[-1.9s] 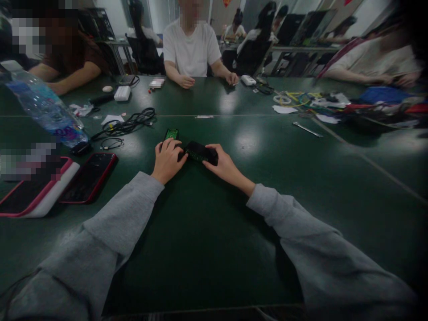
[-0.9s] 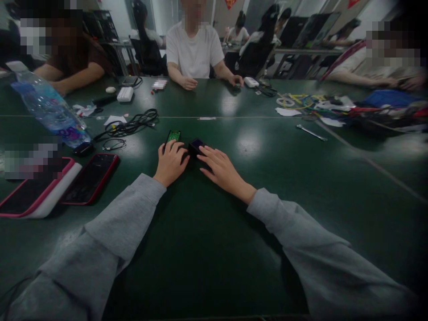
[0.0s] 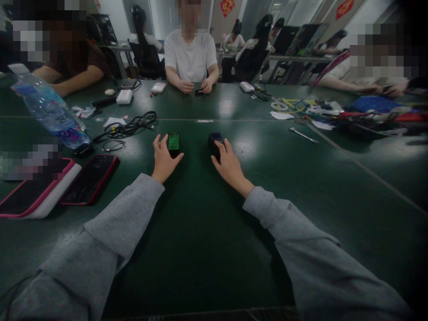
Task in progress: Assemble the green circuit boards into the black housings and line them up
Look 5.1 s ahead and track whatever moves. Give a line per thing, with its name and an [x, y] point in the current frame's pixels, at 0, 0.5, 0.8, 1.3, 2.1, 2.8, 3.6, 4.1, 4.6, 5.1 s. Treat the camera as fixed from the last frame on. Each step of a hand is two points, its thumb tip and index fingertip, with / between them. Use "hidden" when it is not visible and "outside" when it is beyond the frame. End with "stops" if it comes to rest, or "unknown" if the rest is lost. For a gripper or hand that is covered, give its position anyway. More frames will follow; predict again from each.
black plastic housing: [174, 152] [176, 153] [183, 149] [184, 148] [185, 148] [184, 144] [186, 151] stops
green circuit board with screen: [174, 142] [175, 141] [182, 139] [183, 138] [183, 136] [183, 139] stops
black plastic housing: [215, 146] [206, 143] [199, 141] stops
green circuit board with screen: [216, 137] [207, 134] [199, 131] stops
left hand: [181, 154]/[169, 136] [184, 154]/[169, 135] [190, 151]/[177, 132] [190, 153]/[178, 132] [190, 153]/[187, 140] [184, 153]/[187, 151] [182, 151]/[182, 143] [184, 150]/[180, 143] [190, 157]/[186, 146] [190, 156]/[186, 145]
right hand: [215, 156]/[216, 142] [203, 153]/[207, 139] [195, 151]/[199, 136] [196, 151]/[198, 135] [197, 152]/[199, 136] stops

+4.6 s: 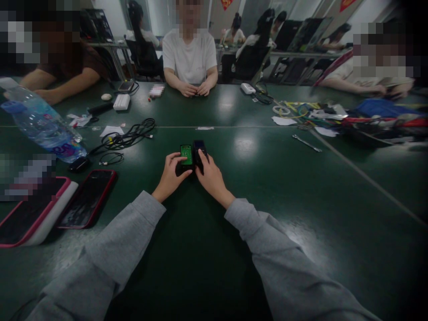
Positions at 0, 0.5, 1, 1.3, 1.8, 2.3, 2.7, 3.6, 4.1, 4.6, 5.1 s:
left hand: [190, 171]/[186, 159] [190, 171]/[186, 159] [190, 171]/[186, 159] [190, 171]/[186, 160] [190, 171]/[186, 159] [190, 171]/[185, 159] [189, 170]/[185, 159] [194, 169]/[187, 152] [194, 169]/[186, 150] stops

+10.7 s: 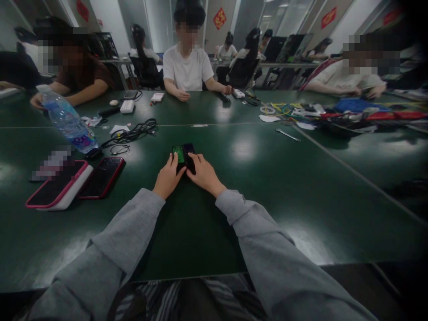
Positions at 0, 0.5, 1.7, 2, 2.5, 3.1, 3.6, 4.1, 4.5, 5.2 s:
black plastic housing: [181, 163] [179, 164] [182, 153] [181, 154] [181, 154] [181, 155] [181, 153] [179, 146] [189, 142] [188, 142]
green circuit board with screen: [179, 153] [179, 154] [180, 144] [180, 145] [179, 145] [179, 145] [179, 144] [175, 142] [185, 139] hidden
black plastic housing: [189, 155] [190, 155] [200, 142] [200, 142] [211, 142] [195, 143] stops
green circuit board with screen: [189, 147] [190, 147] [202, 136] [202, 136] [207, 139] [213, 143] stops
left hand: [185, 167]/[177, 152] [187, 167]/[174, 148] [189, 156]/[178, 141] [188, 156]/[178, 141] [187, 156]/[177, 142] [187, 156]/[177, 141] [187, 156]/[177, 141] [184, 149]/[173, 139] [193, 153]/[181, 134] [179, 143]/[184, 146]
right hand: [189, 169]/[189, 154] [189, 168]/[190, 154] [198, 152]/[202, 139] [201, 152]/[203, 138] [211, 150]/[217, 137] [194, 153]/[198, 140] [193, 152]/[198, 140] [195, 148]/[192, 139] [191, 136]/[183, 137] [184, 149]/[195, 137]

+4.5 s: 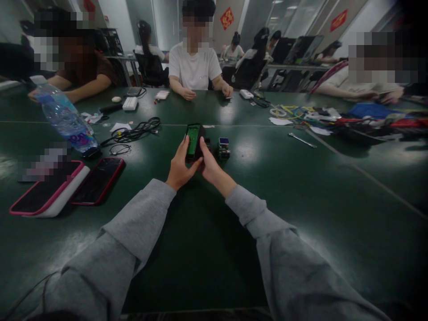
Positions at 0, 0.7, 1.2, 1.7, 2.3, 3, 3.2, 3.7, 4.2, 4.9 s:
black plastic housing: [197, 144] [195, 144] [193, 144] [203, 132] [221, 117] [216, 119] [216, 119] [214, 120] [210, 124] [195, 138]
green circuit board with screen: [193, 141] hidden hidden [184, 145] [187, 147] [189, 147] [189, 147] [198, 154] [192, 159] [192, 159]
left hand: [201, 158]/[189, 135] [186, 146]/[191, 149] [183, 144]/[187, 148] [187, 146]/[187, 146] [186, 149]/[181, 143] [184, 149]/[177, 143] [184, 149]/[178, 144] [185, 153]/[183, 146] [171, 148]/[174, 141] [194, 155]/[193, 139]
right hand: [200, 138]/[189, 139] [191, 152]/[203, 139] [190, 154]/[204, 134] [200, 141]/[217, 119] [214, 126]/[237, 106] [211, 128]/[231, 106] [209, 130]/[226, 106] [209, 129]/[229, 106] [205, 132]/[223, 110] [190, 145]/[203, 130]

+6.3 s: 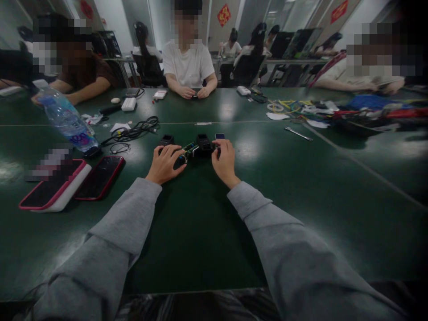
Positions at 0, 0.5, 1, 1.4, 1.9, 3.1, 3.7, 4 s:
green circuit board with screen: [188, 152] [188, 149] [186, 145] [181, 144] [181, 146] [185, 144] stops
left hand: [184, 165]/[185, 153] [185, 160]/[183, 153] [182, 154]/[177, 149] [179, 151]/[174, 146] [168, 155]/[170, 146] [181, 160]/[186, 147] stops
right hand: [217, 151]/[213, 143] [216, 152]/[210, 145] [215, 153]/[210, 146] [215, 153]/[210, 146] [210, 155]/[205, 145] [203, 160]/[199, 144] stops

